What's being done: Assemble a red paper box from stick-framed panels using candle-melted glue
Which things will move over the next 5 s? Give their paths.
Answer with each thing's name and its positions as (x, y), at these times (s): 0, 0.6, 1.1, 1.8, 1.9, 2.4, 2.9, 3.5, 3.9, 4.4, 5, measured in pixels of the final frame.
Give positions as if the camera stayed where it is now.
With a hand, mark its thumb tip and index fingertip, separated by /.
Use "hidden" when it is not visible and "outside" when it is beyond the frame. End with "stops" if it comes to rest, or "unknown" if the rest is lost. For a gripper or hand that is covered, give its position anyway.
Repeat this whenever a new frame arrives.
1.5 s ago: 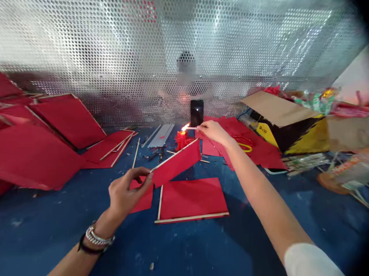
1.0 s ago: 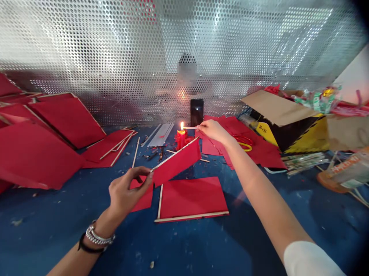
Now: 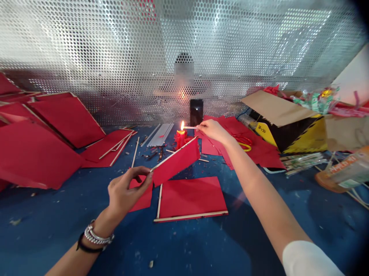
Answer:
translucent glue stick: (192, 127) (192, 127) (191, 128) (192, 129) (191, 128) (208, 129) (205, 131) (208, 134) (209, 135) (207, 133) (205, 133)
right hand: (197, 127)/(197, 132) (198, 127)/(197, 132) (198, 126)/(197, 133) (197, 128)/(197, 134) (197, 127)/(197, 133) (215, 127)/(212, 128) (211, 128)/(208, 129) (212, 131)/(209, 131) (216, 131)/(210, 131) (215, 127)/(208, 129) (212, 132)/(210, 131)

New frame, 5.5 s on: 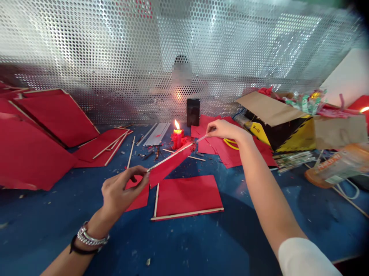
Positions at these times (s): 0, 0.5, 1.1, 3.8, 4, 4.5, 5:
red paper panel framed with three sticks: (171, 164) (171, 164) (173, 169) (209, 133) (193, 142) (186, 163) (187, 165)
translucent glue stick: (204, 137) (203, 138) (230, 102) outside (241, 90) (226, 148) (227, 151)
left hand: (145, 172)/(144, 171) (145, 173)/(145, 171) (149, 181)/(149, 179) (172, 173)/(177, 172) (149, 162)/(150, 165) (157, 166)/(158, 163) (158, 166)/(159, 163)
right hand: (207, 136)/(208, 136) (206, 135)/(209, 137) (234, 99)/(232, 116) (260, 98)/(292, 58) (238, 135)/(261, 120) (215, 167)/(228, 164) (216, 169)/(229, 167)

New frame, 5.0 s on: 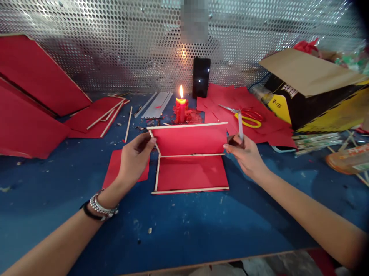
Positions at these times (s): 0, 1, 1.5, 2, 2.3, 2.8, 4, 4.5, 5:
red paper panel framed with three sticks: (190, 140) (191, 142) (191, 141) (189, 141) (189, 141) (188, 139) (188, 141) (191, 144) (192, 148)
translucent glue stick: (240, 126) (238, 129) (238, 128) (262, 122) (221, 159) (224, 144) (215, 165) (211, 164) (209, 165)
left hand: (156, 139)/(157, 136) (157, 140)/(158, 136) (157, 141)/(157, 137) (158, 141)/(159, 137) (158, 142)/(158, 137) (158, 141)/(158, 138) (159, 143)/(159, 138) (159, 146)/(158, 138) (180, 179)/(182, 176)
right hand: (225, 146)/(241, 146) (225, 149)/(239, 147) (224, 149)/(237, 146) (258, 133)/(253, 144) (218, 162)/(219, 159) (222, 157)/(223, 150) (217, 167)/(214, 163) stops

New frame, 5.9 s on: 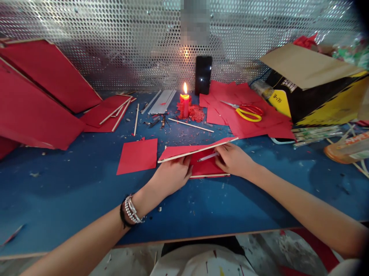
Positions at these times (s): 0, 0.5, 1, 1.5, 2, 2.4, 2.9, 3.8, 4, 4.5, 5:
red paper panel framed with three sticks: (196, 150) (196, 150) (197, 147) (196, 141) (197, 140) (195, 134) stops
translucent glue stick: (209, 156) (209, 156) (209, 156) (220, 161) (271, 165) (229, 134) (204, 93) (195, 94) stops
left hand: (191, 165)/(192, 153) (191, 166)/(192, 152) (191, 166)/(192, 153) (172, 158)/(173, 154) (168, 143)/(167, 143) stops
right hand: (217, 157)/(215, 154) (219, 158)/(214, 155) (218, 159)/(214, 155) (219, 158)/(218, 156) (233, 146)/(248, 146) (231, 142)/(227, 140) (213, 98)/(209, 97) (201, 97)/(202, 101) stops

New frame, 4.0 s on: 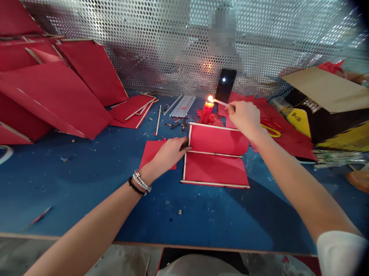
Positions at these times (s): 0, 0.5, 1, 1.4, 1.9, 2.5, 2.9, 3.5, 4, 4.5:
translucent glue stick: (223, 103) (222, 104) (222, 105) (222, 105) (223, 104) (223, 106) (209, 158) (202, 157) stops
right hand: (229, 106)/(227, 109) (231, 107)/(228, 110) (230, 107)/(228, 111) (229, 108)/(227, 111) (232, 107)/(229, 109) (235, 115)/(229, 109) (221, 165)/(216, 159) (214, 163)/(210, 158) (217, 164)/(208, 156) (213, 168)/(208, 162)

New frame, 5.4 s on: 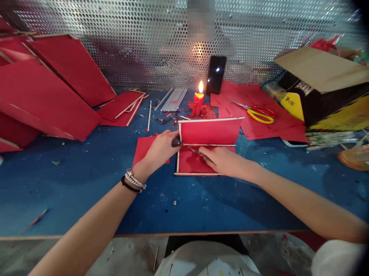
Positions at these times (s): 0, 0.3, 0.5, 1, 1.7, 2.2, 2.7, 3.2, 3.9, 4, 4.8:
translucent glue stick: (194, 151) (196, 152) (198, 151) (202, 154) (197, 153) (201, 152) (217, 156) (216, 156) (202, 146) (200, 146) hidden
right hand: (205, 159)/(200, 155) (206, 158)/(200, 152) (206, 154)/(197, 149) (202, 161)/(191, 154) (203, 165)/(197, 162) (206, 166)/(203, 163) (218, 154)/(219, 157) (218, 155)/(216, 158) (202, 150)/(207, 156) (200, 150)/(206, 156) (198, 154)/(206, 158)

